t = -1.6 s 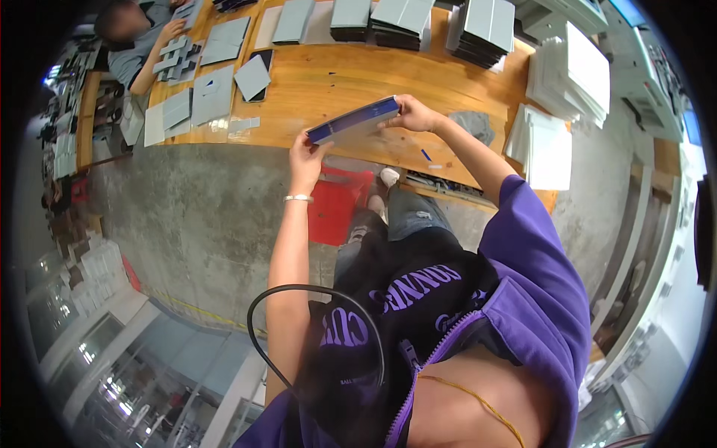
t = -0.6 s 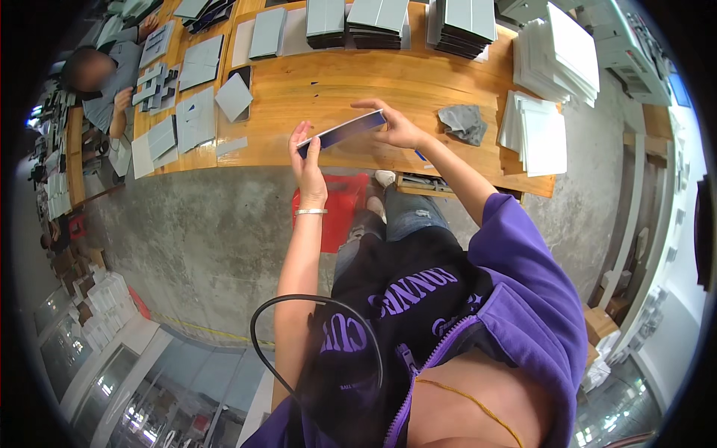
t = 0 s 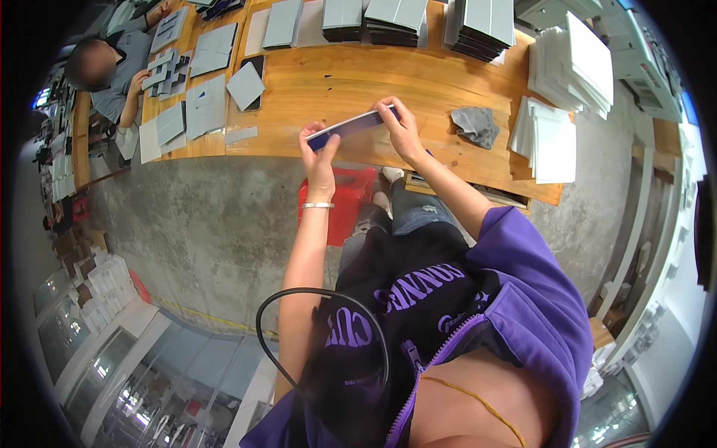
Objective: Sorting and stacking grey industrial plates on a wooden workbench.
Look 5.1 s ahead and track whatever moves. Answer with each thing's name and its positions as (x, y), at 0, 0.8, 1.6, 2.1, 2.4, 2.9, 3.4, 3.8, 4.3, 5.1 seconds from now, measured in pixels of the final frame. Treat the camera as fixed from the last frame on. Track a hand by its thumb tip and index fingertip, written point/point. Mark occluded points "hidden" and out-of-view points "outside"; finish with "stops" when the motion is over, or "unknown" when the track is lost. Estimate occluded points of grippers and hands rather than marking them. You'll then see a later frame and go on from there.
stack of large grey plates with white lines: (352, 127) (350, 130) (359, 114) (453, 179) (528, 236) (627, 242) (665, 188) (664, 124) (637, 49) outside
left hand: (334, 137)/(314, 124) (335, 147)/(321, 135) (335, 138)/(326, 124) (423, 170)/(420, 160) (512, 231)/(503, 216) (625, 236)/(620, 220) (658, 194)/(654, 175) (666, 148)/(657, 127) (638, 47)/(628, 42) outside
right hand: (378, 109)/(374, 110) (383, 137)/(375, 114) (393, 120)/(384, 110) (484, 172)/(465, 165) (549, 231)/(529, 219) (636, 241)/(622, 233) (668, 203)/(658, 185) (665, 129)/(653, 122) (634, 44)/(626, 43) unknown

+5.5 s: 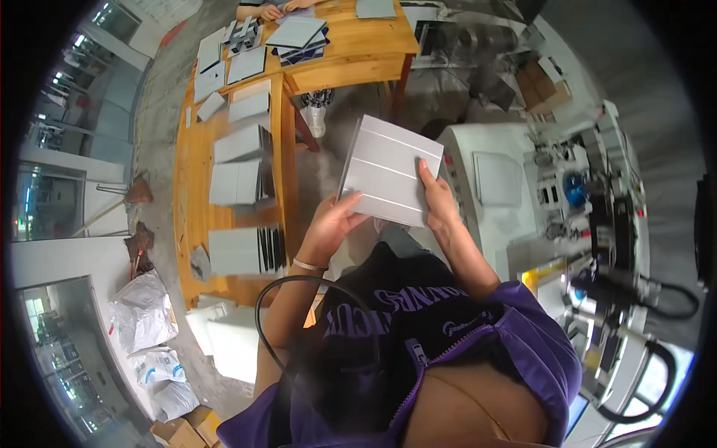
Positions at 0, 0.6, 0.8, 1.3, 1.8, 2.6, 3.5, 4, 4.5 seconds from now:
stack of large grey plates with white lines: (390, 171) (335, 38) (322, 26) (304, 29) (301, 34) (300, 34) (293, 28) stops
left hand: (358, 196)/(366, 189) (323, 59)/(323, 60) (321, 46)/(313, 51) (291, 43)/(283, 50) (281, 47)/(272, 56) (283, 49)/(270, 59) (243, 60)/(241, 66) (267, 61)/(271, 68) (276, 58)/(279, 68)
right hand: (419, 163)/(412, 172) (348, 22)/(349, 37) (328, 3)/(329, 15) (319, 13)/(318, 24) (321, 21)/(324, 29) (320, 22)/(325, 28) (300, 30)/(299, 31) (309, 35)/(310, 36) (328, 21)/(335, 27)

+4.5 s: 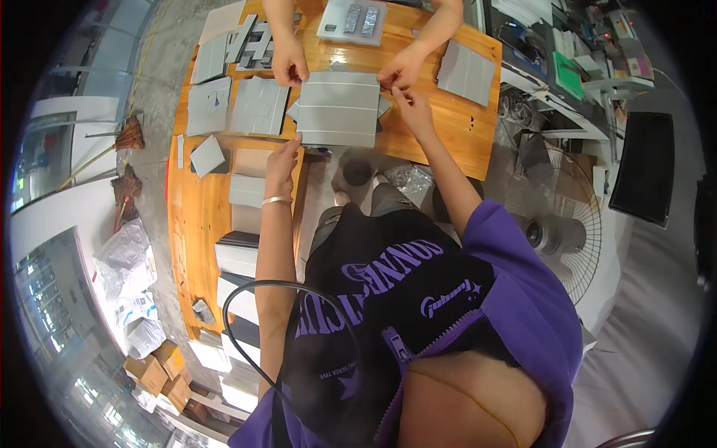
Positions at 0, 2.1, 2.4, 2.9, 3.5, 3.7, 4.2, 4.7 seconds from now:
left hand: (298, 136)/(301, 142) outside (317, 446)/(315, 442) outside outside (195, 439)/(193, 440) (153, 434)/(155, 435) (131, 278)/(133, 273)
right hand: (393, 91)/(398, 97) (291, 410)/(290, 407) (310, 429)/(306, 426) (274, 439)/(272, 437) (225, 409)/(225, 407) (206, 406)/(206, 404) (163, 358)/(162, 354) (161, 295)/(167, 292)

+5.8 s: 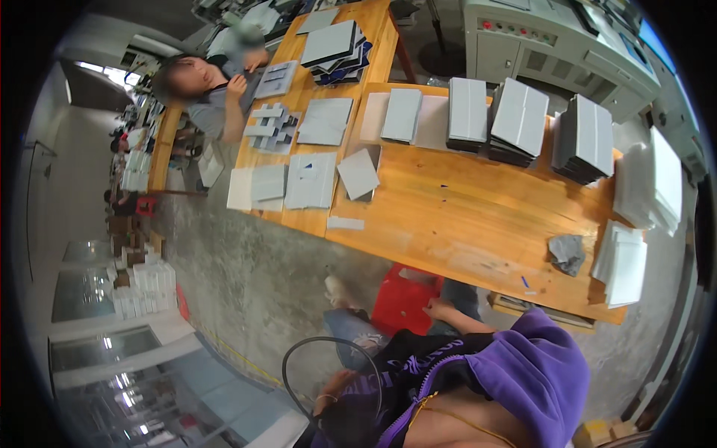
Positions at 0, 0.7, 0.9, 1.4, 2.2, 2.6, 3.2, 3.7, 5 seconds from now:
red plastic stool: (406, 300) (408, 277) (406, 272) (413, 262) (424, 266) stops
white corrugated plastic sheet: hidden hidden hidden hidden hidden (613, 288) (616, 265) (621, 263) (463, 262)
left hand: (356, 378)/(357, 382) (352, 307)/(354, 311) (352, 299)/(354, 303) (304, 360)/(331, 355) (297, 340)/(318, 339) (377, 240)/(376, 238) (440, 270)/(442, 266) (414, 269)/(416, 264) (385, 267)/(387, 263)
right hand: (423, 319)/(432, 319) (412, 269)/(418, 262) (415, 258)/(420, 250) (427, 264)/(430, 261) (415, 289)/(417, 282) (573, 269)/(583, 265) (619, 277)/(625, 270) (617, 289)/(627, 280) (493, 256)/(480, 258)

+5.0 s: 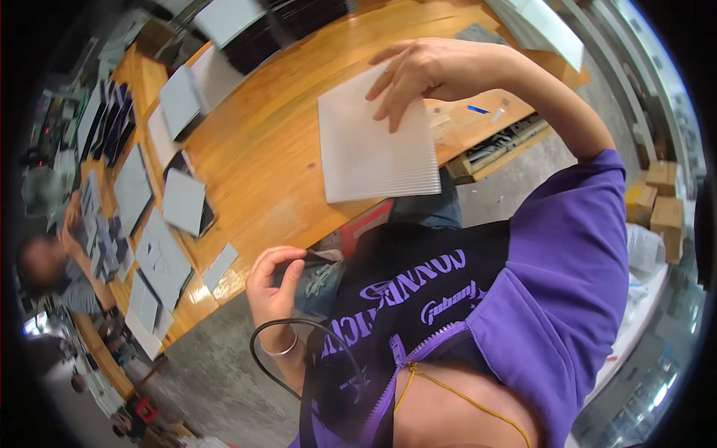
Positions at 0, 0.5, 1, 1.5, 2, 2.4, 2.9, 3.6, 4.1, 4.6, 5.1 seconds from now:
white corrugated plastic sheet: (376, 137) (538, 145) (569, 90) (430, 151) (249, 209) (187, 240) (284, 171) (337, 151) stops
grey cloth rag: (479, 36) (479, 36) (479, 36) (479, 36) (471, 43) (286, 188) (452, 121) (470, 65) stops
bunch of small grey plate pieces: (184, 202) (184, 202) (184, 202) (184, 202) (184, 202) (184, 202) (184, 202) (184, 202) (184, 202) (189, 196) (182, 186)
left hand: (300, 264)/(298, 257) (318, 239)/(316, 231) (302, 244)/(302, 239) (300, 263)/(287, 249) (250, 254)/(231, 245) (228, 267)/(213, 258) (272, 226)/(263, 199) (333, 213)/(302, 174) (174, 229)/(162, 222) (171, 215)/(170, 210) (169, 201)/(173, 194)
right hand: (410, 101)/(397, 121) (571, 143)/(563, 148) (597, 114)/(587, 93) (475, 137)/(456, 146) (467, 39)/(467, 29) (298, 205)/(285, 197) (444, 109)/(452, 102) (426, 88)/(423, 67) (334, 152)/(311, 136) (202, 189)/(200, 156) (197, 186)/(211, 170)

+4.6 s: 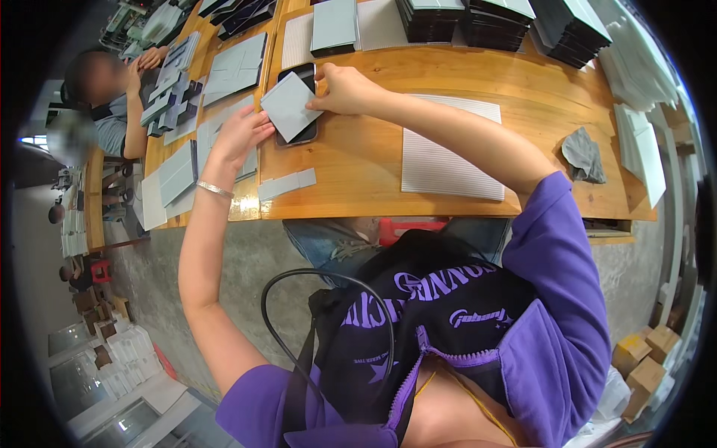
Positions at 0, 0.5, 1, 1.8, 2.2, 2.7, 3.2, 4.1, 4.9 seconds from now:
bunch of small grey plate pieces: (291, 106) (294, 92) (320, 101) (316, 101) (333, 106) (337, 110) (341, 114) (357, 125) (369, 136)
left hand: (265, 111)/(262, 107) (274, 98)/(280, 94) (292, 93)/(303, 95) (323, 132)/(300, 93) (330, 131)/(302, 92) (335, 127)/(305, 96) (328, 132)/(305, 104) (349, 154)/(324, 118) (351, 141)/(341, 118)
right hand: (310, 107)/(322, 79) (310, 101)/(327, 97) (332, 94)/(353, 110) (356, 103)/(363, 118) (363, 92)/(369, 112) (369, 89)/(365, 83) (376, 83)/(368, 78) (396, 87)/(389, 87) (399, 113)/(395, 116)

